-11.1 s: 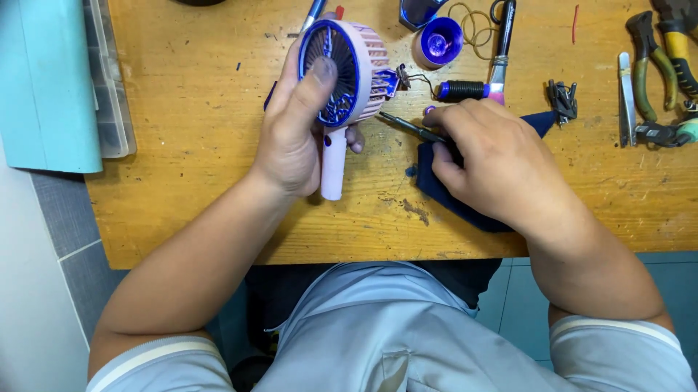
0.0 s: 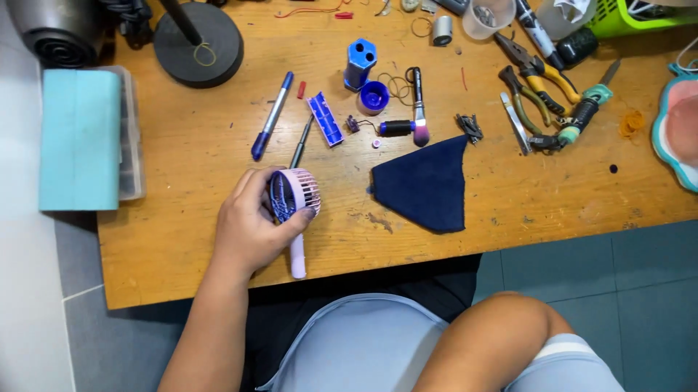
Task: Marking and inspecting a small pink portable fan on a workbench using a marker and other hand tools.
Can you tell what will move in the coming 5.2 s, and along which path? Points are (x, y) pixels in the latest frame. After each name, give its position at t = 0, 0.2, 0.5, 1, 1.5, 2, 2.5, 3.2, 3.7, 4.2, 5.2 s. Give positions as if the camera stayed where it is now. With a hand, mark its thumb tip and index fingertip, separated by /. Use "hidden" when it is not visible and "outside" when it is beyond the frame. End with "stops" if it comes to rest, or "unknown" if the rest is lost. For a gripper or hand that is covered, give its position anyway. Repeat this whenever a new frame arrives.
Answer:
pink portable fan: (296, 204) (291, 205) (290, 206) (285, 207) (286, 209) (287, 209) (286, 210) (284, 209) (289, 219) (284, 210) (233, 206)
left hand: (306, 213)/(282, 178) (306, 214)/(282, 178) (308, 214)/(282, 176) (305, 216)/(280, 177) (305, 220)/(279, 179) (305, 219)/(279, 180) (301, 223)/(275, 181) (307, 222)/(277, 180) (313, 222)/(269, 220) (304, 223)/(275, 182) (198, 191)/(245, 168)

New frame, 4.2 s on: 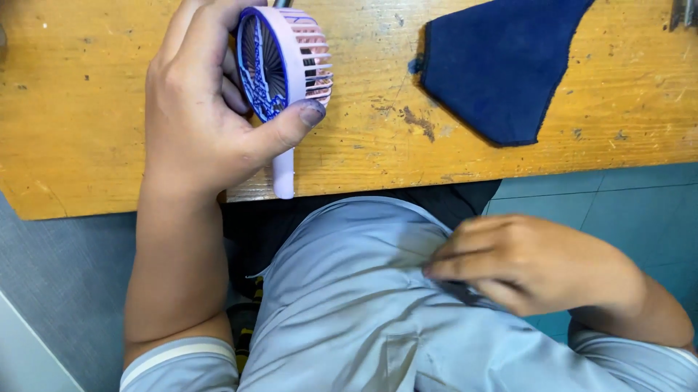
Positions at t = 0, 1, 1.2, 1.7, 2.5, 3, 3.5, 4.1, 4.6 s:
pink portable fan: (285, 74) (180, 56) (184, 58) (291, 63) (394, 15) stops
gray precision screwdriver: (282, 3) (282, 3) outside outside outside outside outside outside outside
left hand: (317, 102)/(265, 12) (85, 9)/outside (85, 15)/outside outside (396, 230)/(414, 159) unknown
right hand: (465, 277)/(426, 272) (472, 76)/(433, 64) (314, 36)/(272, 9) (536, 16)/(564, 29) outside outside outside outside outside

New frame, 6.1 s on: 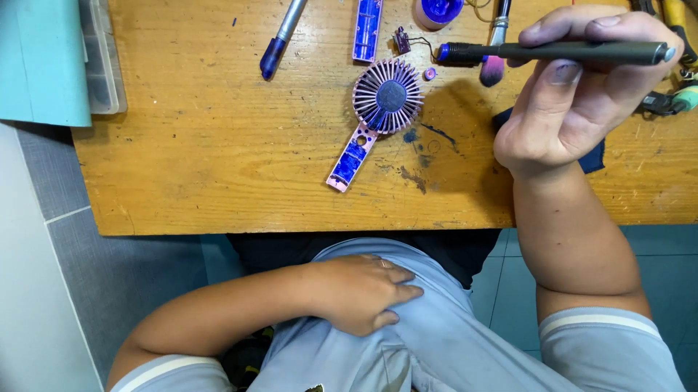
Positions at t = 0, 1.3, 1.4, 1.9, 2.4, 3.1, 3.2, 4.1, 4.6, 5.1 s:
pink portable fan: (383, 107) (413, 90) (412, 90) (402, 79) (382, 64) (391, 77) (396, 79) (409, 98) stops
gray precision screwdriver: (567, 51) (553, 54) (562, 52) (571, 64) (562, 107) (551, 109) (554, 114) (566, 95) (560, 83) (554, 94)
left hand: (399, 332)/(436, 306) (389, 99)/(390, 34) (390, 102)/(389, 39) (385, 97)/(380, 23) (387, 101)/outside (398, 128)/(381, 22) (402, 131)/(385, 25) (414, 153)/(404, 47) (419, 158)/(407, 57) (421, 156)/(409, 56)
right hand: (575, 62)/(592, 39) (609, 15)/(528, 41) (621, 17)/(534, 34) (629, 47)/(550, 47) (558, 112)/(543, 86) (520, 107)/(529, 79) (518, 110)/(528, 85) (528, 86)/(539, 74) (545, 81)/(544, 65) (525, 84)/(525, 76)

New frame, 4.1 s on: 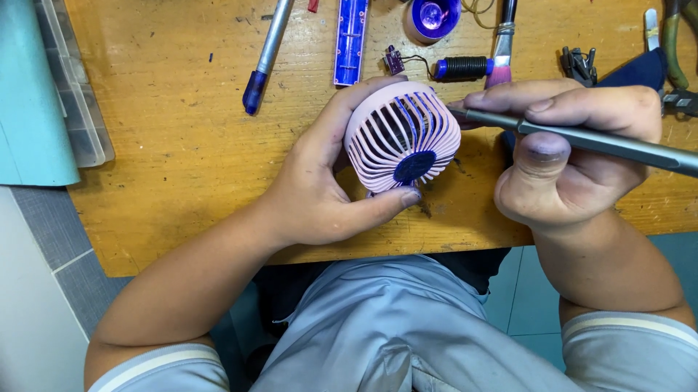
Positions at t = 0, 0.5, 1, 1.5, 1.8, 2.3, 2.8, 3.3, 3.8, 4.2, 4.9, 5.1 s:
gray precision screwdriver: (583, 138) (576, 126) (568, 137) (568, 126) (568, 125) (571, 119) (576, 102) (588, 137) (593, 103) (581, 73) (576, 75) (577, 80)
left hand: (411, 196)/(392, 82) (417, 201)/(396, 92) (419, 200)/(399, 91) (419, 190)/(393, 73) (417, 186)/(391, 69) (416, 191)/(395, 74) (411, 186)/(394, 88) (407, 180)/(400, 113) (409, 186)/(401, 99) (401, 182)/(399, 113) (404, 179)/(401, 97) (405, 178)/(404, 103)
right hand: (537, 132)/(551, 108) (557, 130)/(557, 98) (533, 129)/(534, 111) (521, 123)/(524, 96) (512, 114)/(511, 96) (521, 112)/(513, 96) (538, 102)/(521, 85) (523, 120)/(516, 100) (548, 107)/(534, 84) (544, 80)/(530, 68) (460, 102)/(522, 74) (459, 99)/(523, 76)

